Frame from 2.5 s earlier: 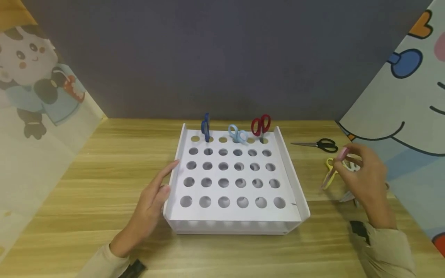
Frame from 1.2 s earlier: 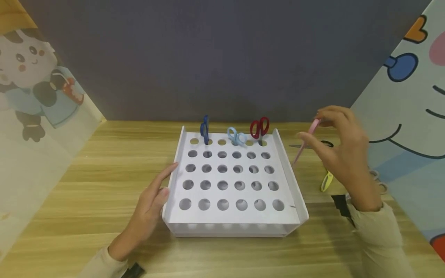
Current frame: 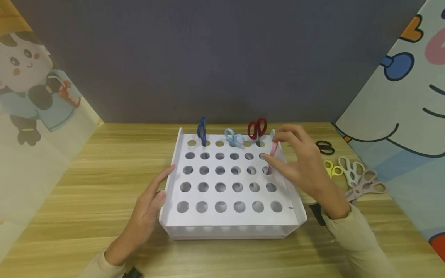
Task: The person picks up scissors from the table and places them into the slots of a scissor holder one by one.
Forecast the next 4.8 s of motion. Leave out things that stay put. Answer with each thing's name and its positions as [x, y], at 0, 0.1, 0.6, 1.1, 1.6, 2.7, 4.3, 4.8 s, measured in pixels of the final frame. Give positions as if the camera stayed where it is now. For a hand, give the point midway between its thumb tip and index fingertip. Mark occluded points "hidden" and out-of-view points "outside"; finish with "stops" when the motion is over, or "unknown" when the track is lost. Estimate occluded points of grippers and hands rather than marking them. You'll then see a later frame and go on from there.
small pink scissors: [272, 155] [270, 156] [267, 161] [271, 164] [270, 168] [270, 165] stops
large dusty-pink scissors: [362, 188] [362, 188] [362, 188] [362, 188] [362, 188] [362, 188] [356, 195] [358, 197]
right hand: [271, 151] [269, 155] [263, 166] [269, 167] [267, 172] [301, 151] [365, 181] [364, 182]

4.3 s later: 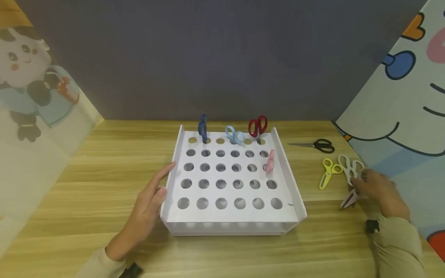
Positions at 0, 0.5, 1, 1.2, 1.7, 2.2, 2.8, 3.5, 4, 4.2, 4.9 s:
large dusty-pink scissors: [356, 193] [359, 195] [354, 195] [352, 195] [348, 189] [348, 186] [336, 176] [326, 169] [321, 154] [318, 148] [320, 133]

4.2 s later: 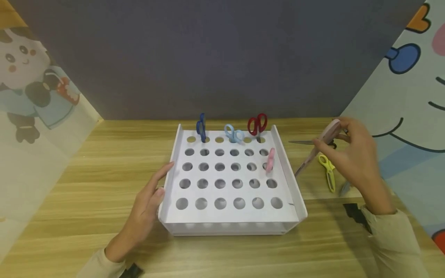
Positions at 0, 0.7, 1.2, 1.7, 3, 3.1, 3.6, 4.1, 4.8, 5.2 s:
large dusty-pink scissors: [318, 147] [320, 131] [326, 118] [318, 121] [240, 149] [239, 150] [238, 149] [236, 149] [240, 148] [240, 148]
right hand: [326, 136] [333, 114] [345, 103] [334, 106] [242, 146] [241, 146] [239, 146] [236, 153] [251, 144] [269, 144]

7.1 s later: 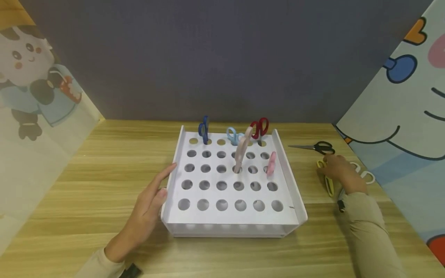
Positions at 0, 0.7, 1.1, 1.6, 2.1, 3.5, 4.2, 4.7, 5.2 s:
yellow scissors: [327, 176] [325, 174] [322, 173] [318, 170] [316, 164] [314, 148] [323, 140] [316, 151] [266, 189]
right hand: [327, 165] [326, 162] [323, 162] [319, 158] [318, 151] [318, 136] [331, 124] [326, 134] [256, 162]

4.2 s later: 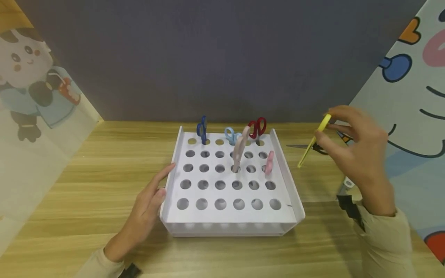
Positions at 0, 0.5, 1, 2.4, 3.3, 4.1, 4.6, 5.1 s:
yellow scissors: [315, 139] [307, 142] [248, 160] [198, 151] [193, 160] [203, 164] stops
right hand: [327, 123] [321, 134] [252, 161] [194, 153] [203, 163] [220, 180] [245, 179] [291, 145]

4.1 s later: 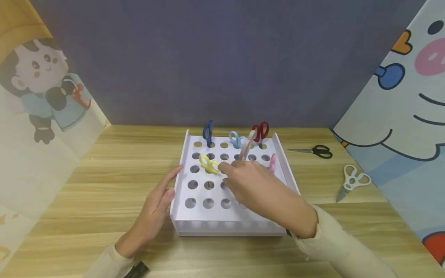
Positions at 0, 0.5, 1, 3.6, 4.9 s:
white kitchen scissors: [350, 183] [350, 183] [350, 183] hidden [336, 168]
right hand: [226, 179] [250, 178] [293, 147] unknown

